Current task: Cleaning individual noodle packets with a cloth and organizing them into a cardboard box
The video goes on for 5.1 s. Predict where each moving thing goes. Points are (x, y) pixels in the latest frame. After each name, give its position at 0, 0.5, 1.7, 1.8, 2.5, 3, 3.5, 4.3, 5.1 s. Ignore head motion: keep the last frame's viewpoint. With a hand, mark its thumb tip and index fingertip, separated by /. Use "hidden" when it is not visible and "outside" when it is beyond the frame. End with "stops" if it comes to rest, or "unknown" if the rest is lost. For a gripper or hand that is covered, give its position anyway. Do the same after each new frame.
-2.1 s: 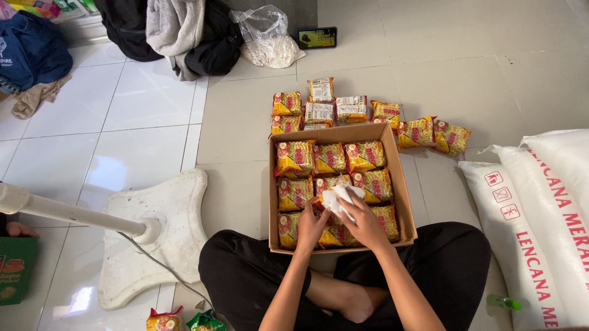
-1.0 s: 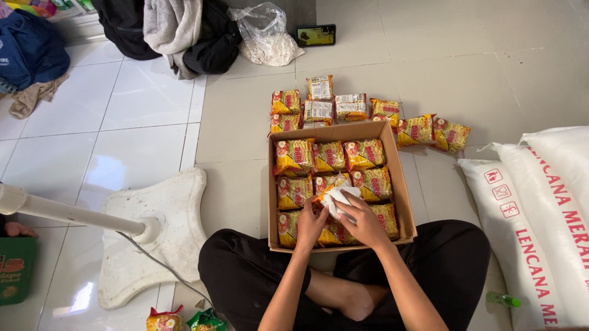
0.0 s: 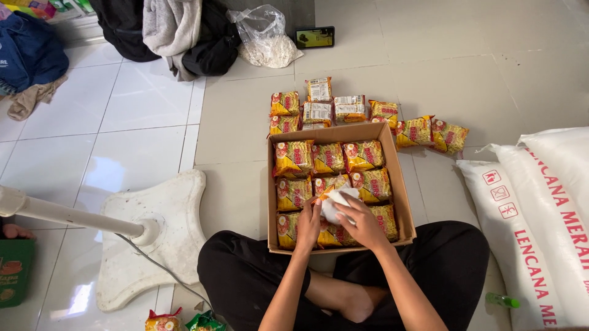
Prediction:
white cloth: (337, 203) (337, 203) (339, 198) (341, 194) (338, 202) (338, 200) (340, 197) (334, 215) (336, 201)
right hand: (338, 216)/(333, 204) (337, 219)/(333, 205) (337, 215)/(336, 198) (339, 211)/(341, 193) (337, 222)/(330, 204) (337, 219)/(334, 200) (338, 216)/(336, 196) (337, 223)/(326, 214) (340, 217)/(332, 199)

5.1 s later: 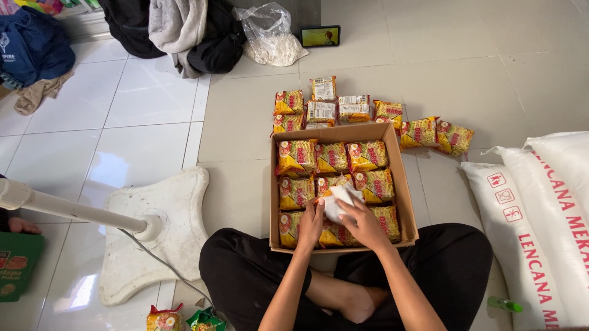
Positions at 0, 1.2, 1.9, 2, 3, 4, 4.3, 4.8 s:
white cloth: (339, 201) (337, 205) (338, 203) (340, 199) (349, 196) (388, 186) stops
left hand: (323, 200)/(319, 199) (326, 200)/(320, 199) (324, 200)/(318, 200) (324, 200)/(318, 200) (323, 207)/(317, 199) (333, 212)/(313, 194) (331, 211)/(313, 194) (347, 220)/(324, 184)
right hand: (342, 217)/(335, 199) (340, 220)/(332, 208) (336, 220)/(331, 202) (338, 217)/(336, 197) (350, 205)/(353, 194) (385, 191)/(398, 179) stops

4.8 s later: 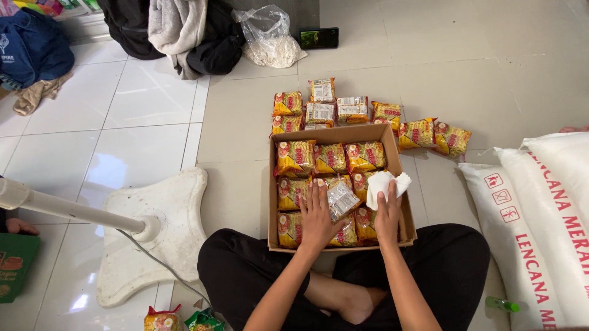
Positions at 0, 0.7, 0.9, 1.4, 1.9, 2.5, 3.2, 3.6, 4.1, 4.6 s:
white cloth: (385, 188) (382, 184) (378, 185) (345, 192) (337, 200) (363, 186) (334, 198) (347, 191) (338, 196) (351, 191)
left hand: (347, 221)/(324, 185) (338, 209)/(322, 183) (334, 208)/(323, 188) (338, 223)/(329, 196) (338, 225)/(323, 200) (338, 216)/(329, 192) (326, 215)/(321, 199) (332, 210)/(327, 197) (331, 209)/(325, 198) (322, 212)/(325, 198)
right hand: (382, 191)/(394, 180) (378, 193)/(390, 177) (369, 201)/(382, 178) (341, 208)/(341, 189) (329, 227)/(330, 212) (364, 203)/(366, 184) (335, 220)/(330, 202) (347, 208)/(346, 190) (342, 218)/(330, 208) (355, 208)/(348, 196)

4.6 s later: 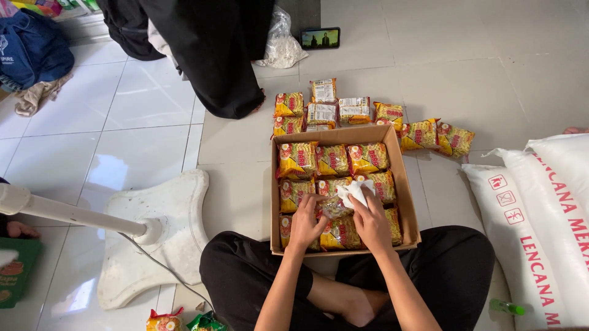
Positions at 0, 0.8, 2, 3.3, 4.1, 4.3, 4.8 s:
white cloth: (353, 193) (353, 194) (352, 194) (342, 197) (368, 193) stops
right hand: (358, 210)/(351, 198) (357, 210)/(348, 196) (354, 210)/(347, 195) (344, 216)/(333, 207) (368, 204)/(365, 186) (368, 199)/(367, 188) (362, 201)/(364, 199)

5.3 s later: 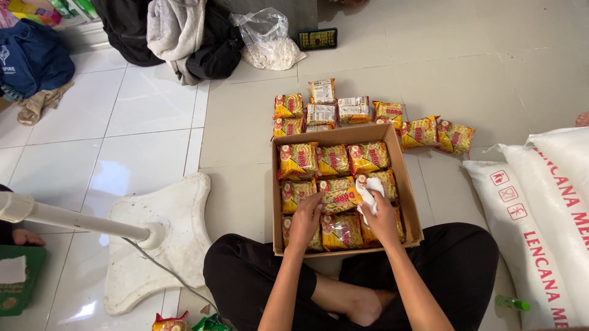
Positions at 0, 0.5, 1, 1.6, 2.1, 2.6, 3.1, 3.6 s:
white cloth: (369, 193) (369, 194) (355, 195) (349, 194) (347, 193) (338, 199) (339, 199) (347, 195)
left hand: (321, 204)/(324, 191) (341, 219)/(316, 190) (333, 218)/(316, 192) (339, 219)/(325, 200) (337, 219)/(326, 201) (334, 225)/(325, 201) (332, 221)/(323, 200) (332, 220)/(324, 199)
right hand: (362, 200)/(365, 193) (364, 198)/(365, 189) (356, 213)/(346, 197) (349, 213)/(342, 192) (353, 213)/(336, 199) (333, 222)/(326, 206) (342, 218)/(327, 201) (351, 214)/(336, 202)

